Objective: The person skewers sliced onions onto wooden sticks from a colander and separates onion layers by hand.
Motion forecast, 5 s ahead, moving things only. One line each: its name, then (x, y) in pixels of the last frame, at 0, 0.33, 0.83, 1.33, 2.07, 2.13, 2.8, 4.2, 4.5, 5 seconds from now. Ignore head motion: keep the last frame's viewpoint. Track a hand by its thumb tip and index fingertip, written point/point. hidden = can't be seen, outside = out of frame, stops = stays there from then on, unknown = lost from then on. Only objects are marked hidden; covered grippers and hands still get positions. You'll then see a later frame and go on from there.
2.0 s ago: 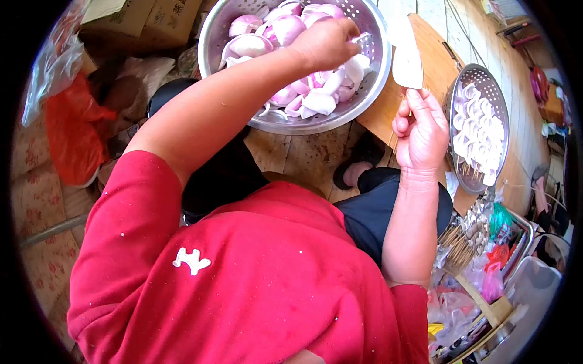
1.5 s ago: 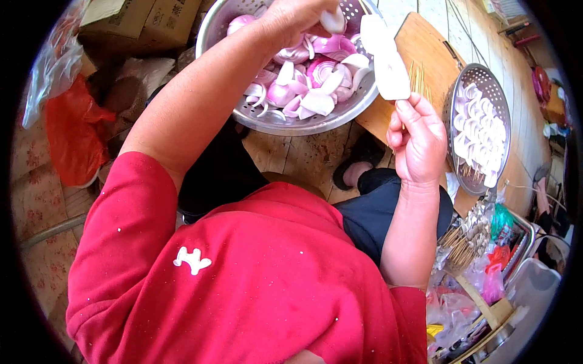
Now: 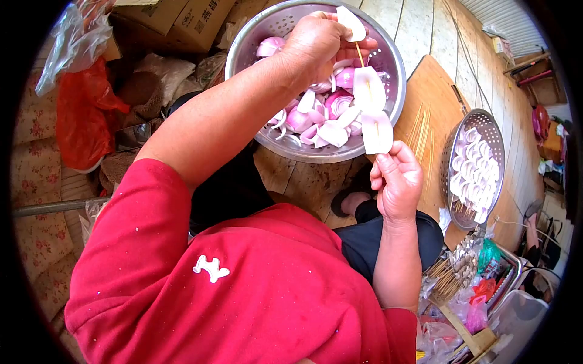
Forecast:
wooden skewer with onion slices: (373, 111) (374, 107) (400, 100) (419, 106) (413, 109) (412, 108) hidden (391, 107) (390, 110) (385, 111)
small white onion slice: (351, 24) (364, 47) (392, 46) (414, 62) hidden hidden hidden hidden hidden hidden
left hand: (347, 25)/(357, 25) (360, 50)/(371, 53) (367, 46)/(363, 41) (353, 116)/(365, 110) (330, 130)/(337, 121) (331, 129)/(331, 121) (339, 87)/(340, 77) (317, 118)/(339, 110) (292, 107)/(296, 96) (316, 102)/(316, 83)
right hand: (381, 152)/(378, 151) (380, 150)/(377, 149) (407, 141)/(403, 139) (424, 144)/(419, 140) (419, 145)/(414, 141) (420, 145)/(412, 139) unknown

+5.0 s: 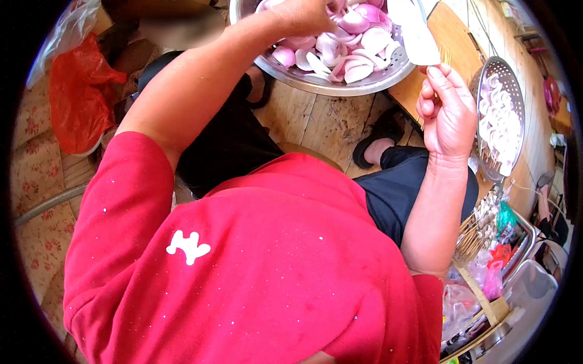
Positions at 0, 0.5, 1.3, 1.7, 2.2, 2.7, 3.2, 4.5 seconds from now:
wooden skewer with onion slices: (418, 29) (413, 30) (409, 30) (393, 31) (394, 33) (391, 31) (388, 29) (395, 21)
pale pink onion slice: hidden hidden (332, 19) outside outside hidden hidden hidden
left hand: (335, 32)/(332, 15) (289, 58)/(305, 47) (331, 26)/(328, 27) outside (319, 2)/outside (283, 27)/(281, 21) (269, 6)/outside (270, 3)/(271, 4)

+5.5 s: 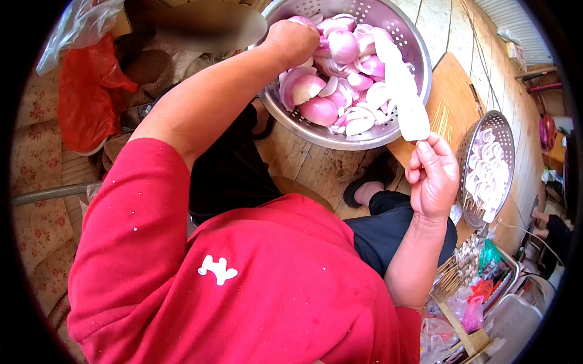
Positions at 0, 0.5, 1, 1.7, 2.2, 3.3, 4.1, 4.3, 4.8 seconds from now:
wooden skewer with onion slices: (406, 98) (399, 99) (395, 102) (420, 96) (443, 126) (419, 140) stops
small white onion slice: (384, 47) (376, 45) (372, 45) (406, 39) (444, 99) (433, 108) (433, 108) (433, 108) hidden
curved white onion slice: hidden (334, 18) (324, 11) hidden hidden hidden hidden hidden hidden
rounded purple onion chunk: hidden hidden hidden hidden hidden hidden (311, 107) (313, 106) (379, 57)
left hand: (306, 45)/(303, 45) (323, 20)/(327, 18) (320, 17)/(323, 9) (295, 31)/(297, 28) (299, 60)/(301, 49) (317, 86)/(313, 68) (314, 24)/outside (330, 22)/(329, 6) (365, 23)/(362, 8)
right hand: (423, 140)/(419, 138) (417, 145)/(412, 141) (414, 147)/(410, 143) (436, 142)/(431, 136) (443, 144)/(441, 147) (390, 155)/(393, 146) (321, 123)/(325, 97) (324, 121)/(327, 98) (376, 67)/(391, 60)

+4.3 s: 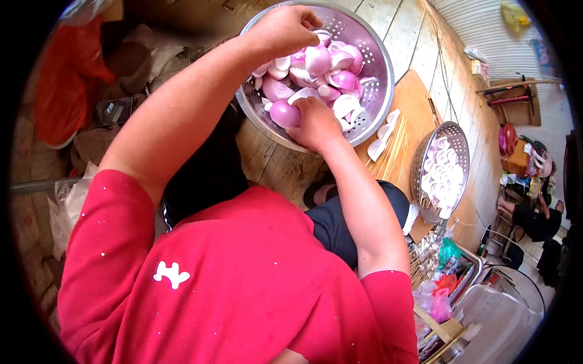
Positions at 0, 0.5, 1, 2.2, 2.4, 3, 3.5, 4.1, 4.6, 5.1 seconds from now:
large steel colander of cut onions: (314, 76) (314, 76) (313, 77) (329, 84) (324, 84) (309, 75) (322, 76) (313, 76) stops
rounded purple onion chunk: (285, 113) (350, 73) (369, 71) hidden hidden hidden hidden hidden hidden hidden
layered pale onion wedge: hidden hidden hidden hidden hidden hidden (379, 98) (370, 96) (368, 95) (365, 93)
left hand: (315, 40)/(316, 25) (344, 43)/(343, 29) (257, 27)/(248, 28) (269, 16)/(269, 19) (265, 20)/(265, 20) (248, 27)/(243, 26) outside outside outside (361, 37)/(367, 28)
right hand: (295, 127)/(299, 106) (347, 82)/(359, 75) (383, 91)/(382, 100) (411, 108)/(404, 113) (400, 107)/(394, 112) (387, 101)/(388, 105) (390, 98)/(405, 88) (364, 103)/(376, 92) (369, 104)/(380, 91) (372, 93)/(379, 91)

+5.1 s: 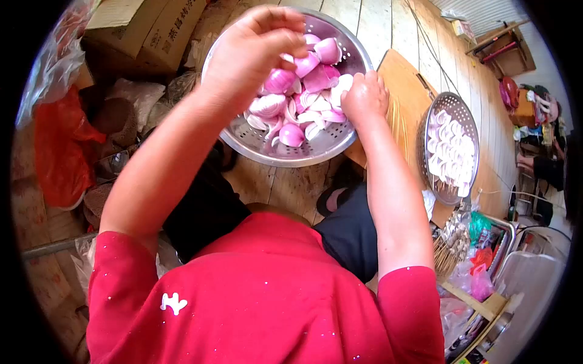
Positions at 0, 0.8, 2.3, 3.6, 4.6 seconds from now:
layered pale onion wedge: (343, 89) (329, 84) (331, 70) (332, 64) (330, 64)
left hand: (298, 36)/(303, 23) (326, 62)/(334, 71) (322, 75)/(330, 59) (311, 65)/(331, 48) (315, 43)/(329, 58)
right hand: (350, 88)/(358, 82) (354, 85)/(362, 65) (329, 92)/(330, 75) (343, 71)/(342, 69) (334, 84)/(337, 72)

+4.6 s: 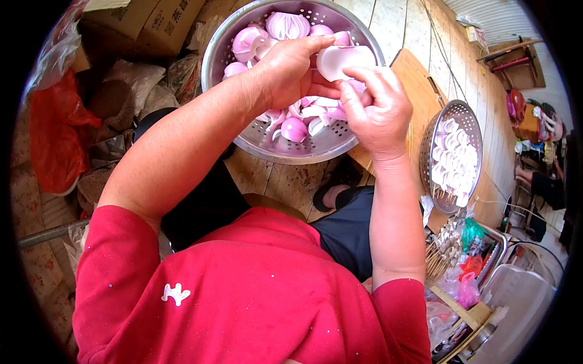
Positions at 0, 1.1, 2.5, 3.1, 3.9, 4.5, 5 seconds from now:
layered pale onion wedge: (345, 62) (349, 81) (341, 82) (346, 76) (351, 81) stops
left hand: (331, 37)/(344, 54) (349, 68)/(354, 71) (337, 68)/(346, 70) (336, 61)/(349, 61) (342, 74)/(353, 70) (337, 75)/(348, 66) (338, 70)/(350, 63)
right hand: (348, 84)/(352, 72) (336, 91)/(341, 87) (345, 89)/(343, 78) (344, 95)/(342, 85) (336, 95)/(345, 89) (338, 104)/(337, 96) (339, 99)/(339, 91)

